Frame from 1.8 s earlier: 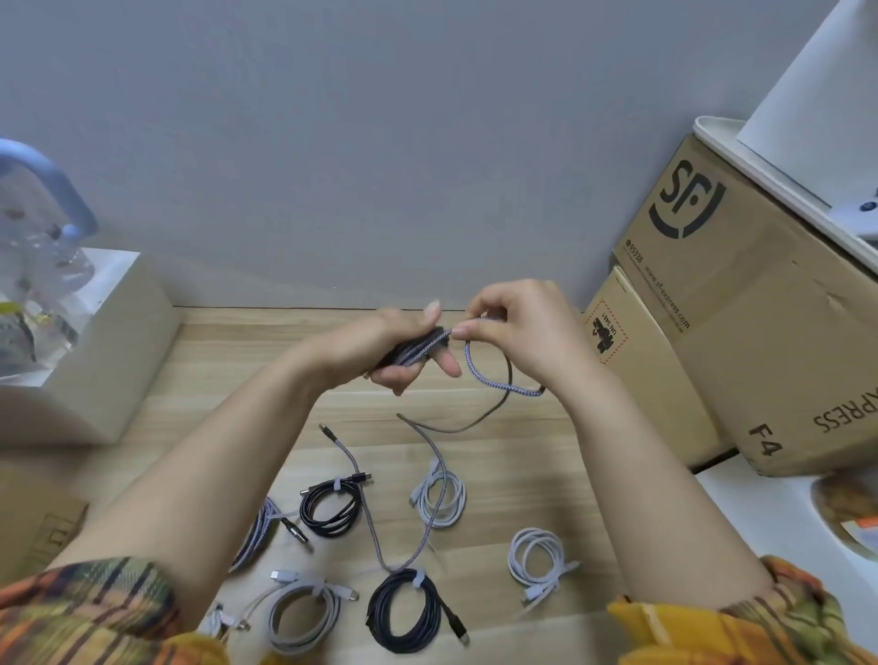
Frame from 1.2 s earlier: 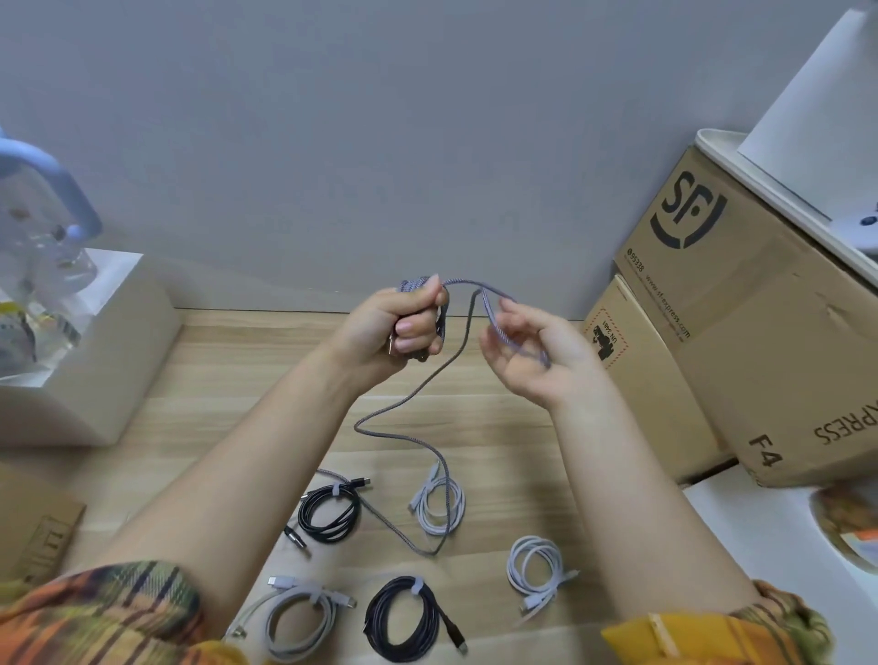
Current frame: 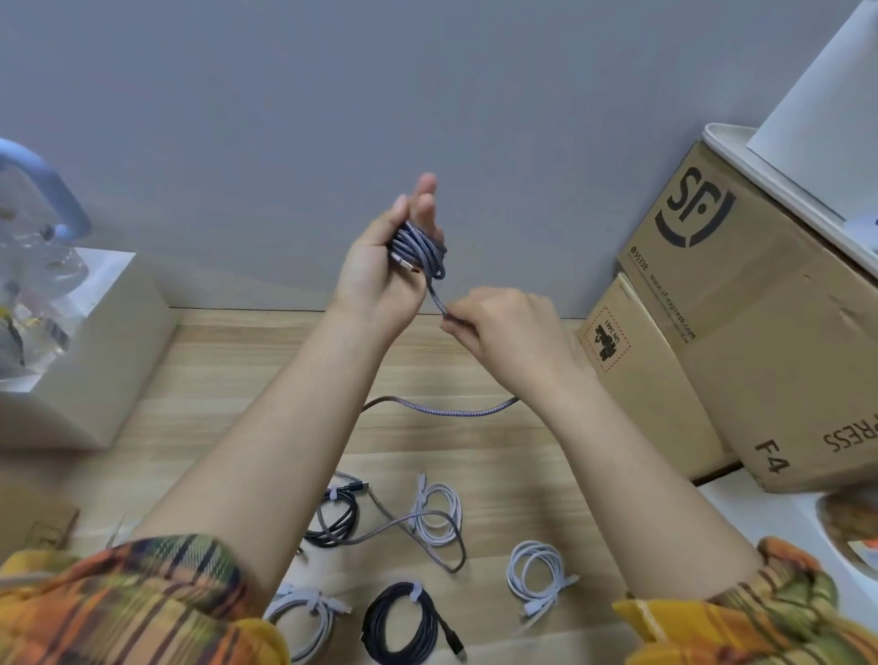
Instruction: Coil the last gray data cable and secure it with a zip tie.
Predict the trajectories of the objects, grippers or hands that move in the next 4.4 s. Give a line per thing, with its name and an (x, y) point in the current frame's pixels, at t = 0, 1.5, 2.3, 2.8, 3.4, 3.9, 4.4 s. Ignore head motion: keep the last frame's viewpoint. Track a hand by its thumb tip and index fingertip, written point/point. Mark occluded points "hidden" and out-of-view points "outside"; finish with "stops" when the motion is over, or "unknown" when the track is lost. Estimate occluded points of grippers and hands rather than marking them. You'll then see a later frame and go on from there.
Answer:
gray braided data cable: (417, 252) (418, 329) (443, 289) (377, 298) (350, 265) (328, 305) (364, 325)
small coiled white cable: (435, 514) (435, 514) (435, 514) (435, 514) (435, 514) (436, 467) (463, 550)
left hand: (410, 209)/(425, 194) (458, 348)/(412, 367) (470, 311)/(450, 328) (403, 351)/(399, 328) (359, 253)/(323, 241) (342, 280)/(322, 279) (396, 311)/(373, 309)
right hand: (441, 308)/(454, 318) (446, 317)/(446, 326) (428, 368)/(423, 368) (502, 370)/(502, 377) (487, 346)/(481, 381) (435, 483)/(426, 460) (436, 360)/(440, 319)

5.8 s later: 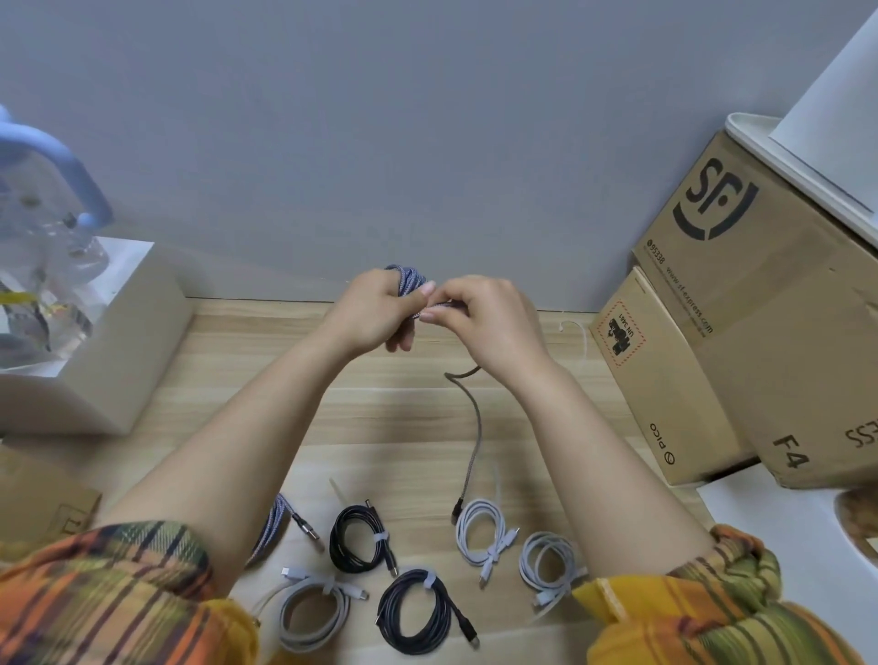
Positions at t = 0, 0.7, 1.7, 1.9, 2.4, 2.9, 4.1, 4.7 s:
gray braided data cable: (407, 284) (438, 270) (428, 312) (414, 276) (412, 302) (399, 313) (497, 373) (503, 378)
left hand: (433, 287)/(409, 321) (425, 199)/(458, 207) (420, 259)/(443, 311) (394, 217)/(423, 238) (430, 264)/(444, 274) (396, 257)/(416, 263) (491, 295)/(533, 378) (489, 328)/(506, 374)
right hand: (417, 306)/(422, 315) (454, 285)/(445, 307) (477, 281)/(475, 302) (455, 319)/(439, 323) (444, 363)/(439, 363) (449, 359)/(446, 367) (489, 337)/(487, 330) (507, 329)/(508, 333)

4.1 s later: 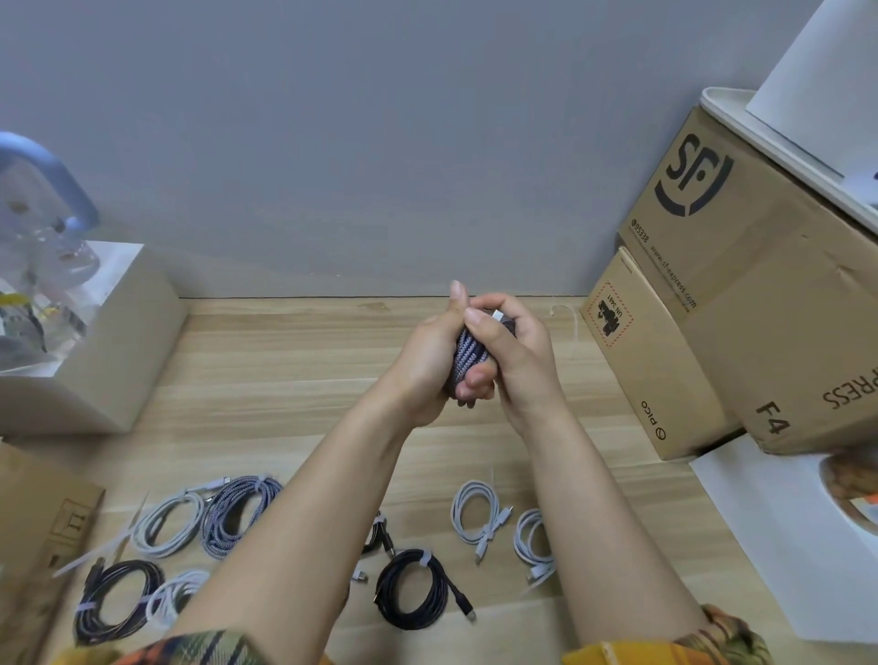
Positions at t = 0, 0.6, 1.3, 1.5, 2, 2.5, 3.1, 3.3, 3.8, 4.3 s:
gray braided data cable: (475, 351) (484, 356) (515, 334) (504, 331) (476, 356) (460, 367) (467, 367) (474, 369) (460, 372) (464, 374)
white zip tie: (569, 311) (569, 311) (569, 311) (569, 311) (569, 311) (532, 400) (534, 382) (542, 386) (490, 528) (503, 525)
left hand: (466, 275)/(511, 354) (468, 309)/(484, 352) (525, 337)/(523, 321) (505, 337)/(510, 328) (480, 362)/(482, 353) (462, 374)/(467, 364) (470, 376)/(463, 352) (478, 381)/(474, 357) (467, 391)/(443, 351) (473, 396)/(437, 329)
right hand: (464, 315)/(464, 309) (487, 309)/(487, 313) (511, 306)/(503, 318) (542, 292)/(534, 291) (511, 407)/(528, 379) (519, 395)/(533, 390) (524, 375)/(529, 367) (540, 380)/(539, 375) (477, 407)/(465, 428) (479, 395)/(473, 415)

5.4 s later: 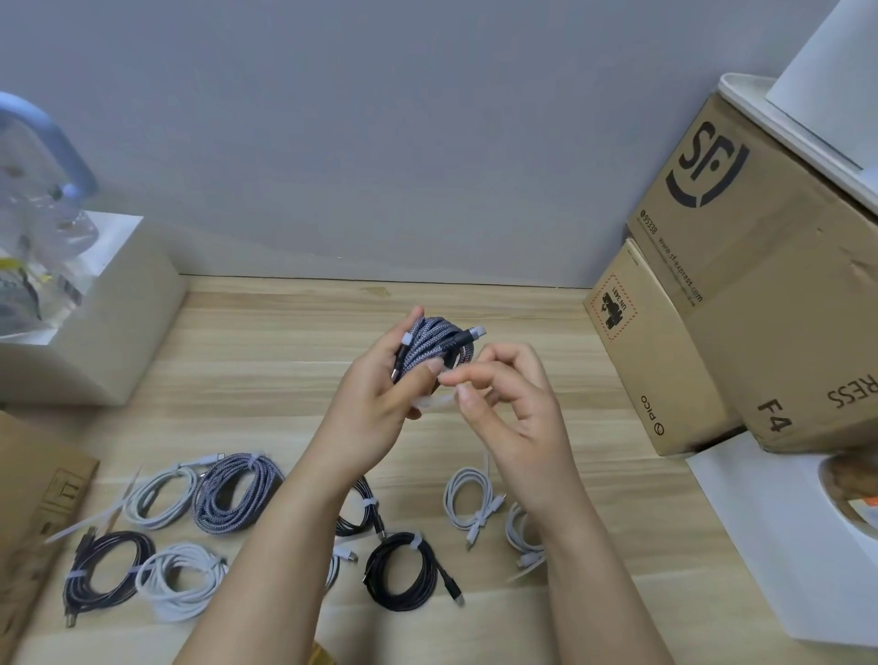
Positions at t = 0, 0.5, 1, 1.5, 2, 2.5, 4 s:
gray braided data cable: (434, 350) (459, 354) (463, 352) (464, 353) (470, 356) (470, 389) (445, 386)
white zip tie: (439, 398) (442, 390) (462, 358) (467, 359) (465, 361) hidden (444, 385)
left hand: (438, 356)/(425, 297) (474, 374)/(458, 308) (467, 362)/(455, 299) (467, 367)/(454, 297) (483, 371)/(469, 299) (476, 410)/(489, 403) (448, 399)/(445, 335)
right hand: (452, 381)/(437, 382) (462, 377)/(452, 397) (499, 375)/(491, 398) (508, 375)/(501, 401) (478, 370)/(485, 399) (433, 364)/(436, 367) (453, 409)/(452, 425)

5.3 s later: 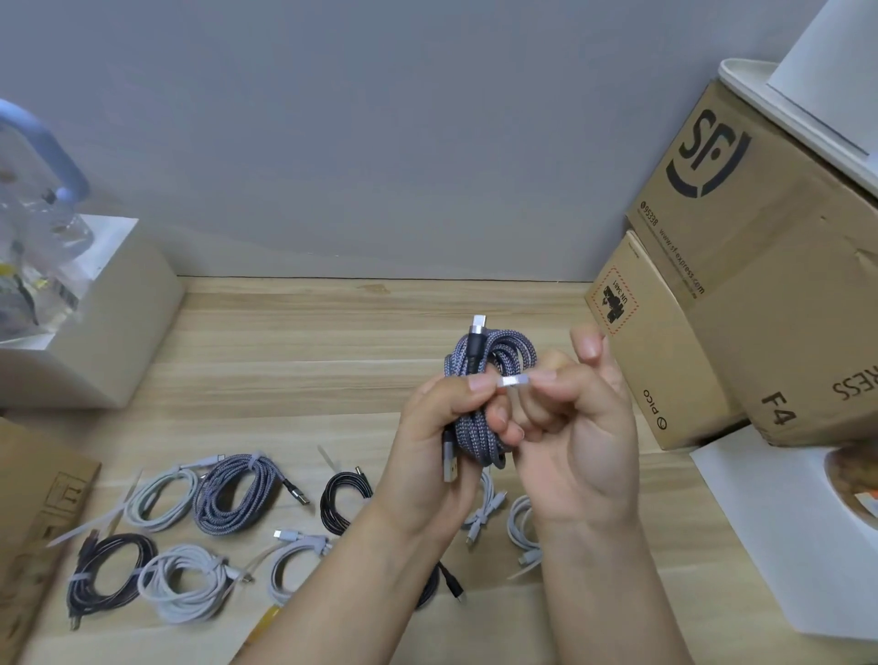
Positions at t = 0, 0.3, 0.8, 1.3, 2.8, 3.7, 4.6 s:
gray braided data cable: (486, 391) (481, 396) (452, 390) (463, 382) (452, 392) (451, 424) (413, 439)
white zip tie: (512, 380) (492, 378) (562, 335) (487, 395) (466, 403) hidden (416, 420)
left hand: (496, 394)/(494, 426) (482, 392)/(505, 399) (446, 377)/(477, 406) (465, 392)/(470, 379) (457, 426)/(467, 411) (471, 451)/(472, 448) (410, 433)/(395, 429)
right hand: (519, 396)/(576, 355) (525, 376)/(555, 365) (603, 331)/(493, 310) (570, 343)/(548, 373) (472, 397)/(484, 382) (436, 392)/(431, 395) (419, 428)/(423, 422)

